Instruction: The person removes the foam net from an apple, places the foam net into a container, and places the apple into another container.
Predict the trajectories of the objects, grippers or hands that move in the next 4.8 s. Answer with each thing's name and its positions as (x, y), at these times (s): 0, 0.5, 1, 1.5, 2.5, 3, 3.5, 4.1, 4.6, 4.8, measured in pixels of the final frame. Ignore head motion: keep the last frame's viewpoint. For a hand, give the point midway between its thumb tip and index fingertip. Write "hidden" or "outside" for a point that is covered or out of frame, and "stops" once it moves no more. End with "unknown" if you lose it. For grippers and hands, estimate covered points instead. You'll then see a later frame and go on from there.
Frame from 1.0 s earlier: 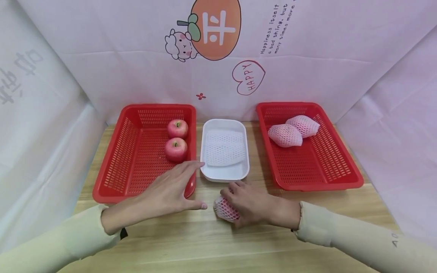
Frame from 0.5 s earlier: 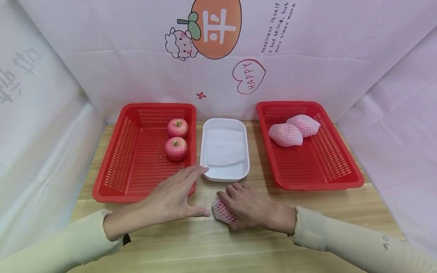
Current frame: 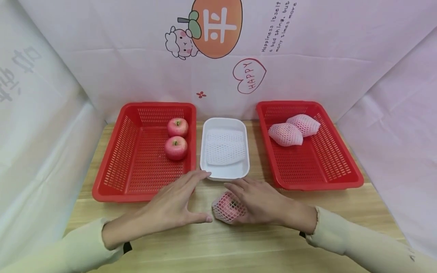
red apple: (231, 207) (233, 206) (233, 206) (233, 206) (233, 207) (233, 207) (233, 207) (229, 207) (224, 206) (221, 204)
left hand: (215, 195) (217, 209) (212, 213) (214, 211) (219, 203) (222, 207) (228, 207) stops
right hand: (232, 203) (245, 203) (247, 204) (246, 205) (245, 207) (245, 206) (244, 207) (243, 206) (247, 205) (250, 204)

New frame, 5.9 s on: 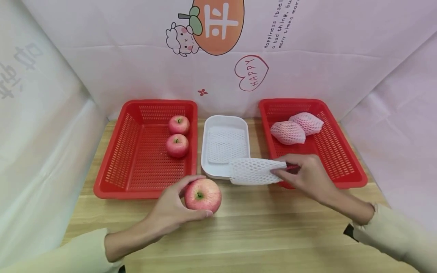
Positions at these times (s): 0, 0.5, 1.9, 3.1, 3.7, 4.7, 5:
red apple: (203, 196) (173, 164) (176, 173) (173, 174) stops
white foam net: (255, 171) (237, 149) (224, 159) stops
left hand: (214, 195) (182, 160) (183, 175) (177, 160) (185, 152) (213, 179) (218, 186)
right hand: (277, 170) (254, 147) (238, 161) (266, 116) (290, 117) (288, 134) (287, 134)

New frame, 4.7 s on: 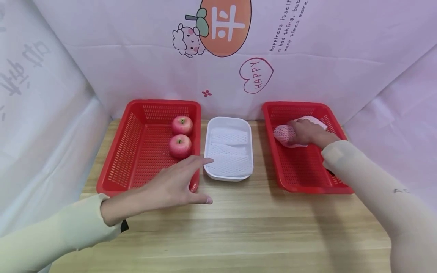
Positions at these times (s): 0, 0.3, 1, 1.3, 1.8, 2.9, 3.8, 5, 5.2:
red apple: (290, 135) (290, 135) (289, 136) (289, 134) (290, 130) (252, 176) (233, 210) (236, 205) (236, 205)
white foam net: (287, 135) (286, 135) (286, 136) (287, 134) (287, 130) (249, 176) (231, 209) (234, 206) (235, 206)
left hand: (216, 180) (221, 187) (225, 194) (226, 193) (224, 191) (220, 194) (219, 197) (219, 214) (214, 209)
right hand: (291, 137) (290, 137) (291, 136) (292, 135) (293, 132) (253, 175) (236, 209) (245, 203) (247, 203)

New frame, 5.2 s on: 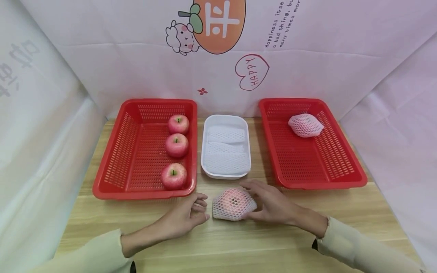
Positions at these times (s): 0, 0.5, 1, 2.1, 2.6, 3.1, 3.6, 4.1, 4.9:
red apple: (234, 203) (235, 203) (235, 204) (232, 204) (230, 202) (225, 199) (215, 197) (209, 189) (157, 140)
white foam net: (234, 204) (234, 204) (235, 205) (235, 205) (235, 202) (237, 200) (254, 185) (252, 130) (229, 121)
left hand: (213, 208) (216, 209) (223, 204) (227, 203) (226, 201) (227, 197) (222, 197) (215, 189) (162, 135)
right hand: (246, 201) (248, 201) (247, 202) (247, 203) (251, 202) (256, 199) (276, 182) (272, 129) (243, 111)

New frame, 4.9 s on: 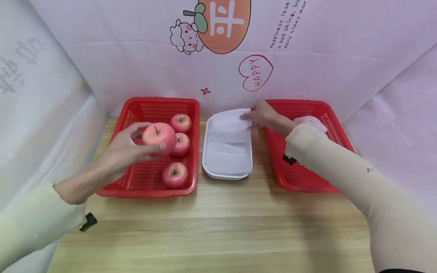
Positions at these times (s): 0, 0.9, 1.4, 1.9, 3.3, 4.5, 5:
red apple: (159, 139) (155, 123) (157, 128) stops
white foam net: (231, 121) (230, 131) stops
left hand: (164, 134) (160, 120) (160, 127) (157, 123) (160, 112) (181, 125) (192, 137)
right hand: (245, 112) (245, 125) (247, 124) (244, 123) (297, 102) (309, 123) unknown

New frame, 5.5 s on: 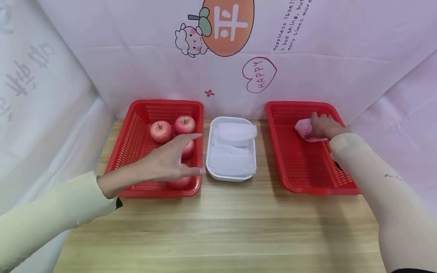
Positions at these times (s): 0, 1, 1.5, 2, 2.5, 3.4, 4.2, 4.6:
apple in white foam net: (308, 129) (308, 121) (282, 138) (246, 184) (235, 205) (234, 212) (238, 211) (238, 210)
left hand: (207, 153) (217, 174) (213, 174) (217, 186) (222, 207) (221, 216) (216, 214) (216, 208)
right hand: (314, 127) (313, 120) (286, 140) (250, 185) (239, 205) (237, 211) (254, 209) (254, 211)

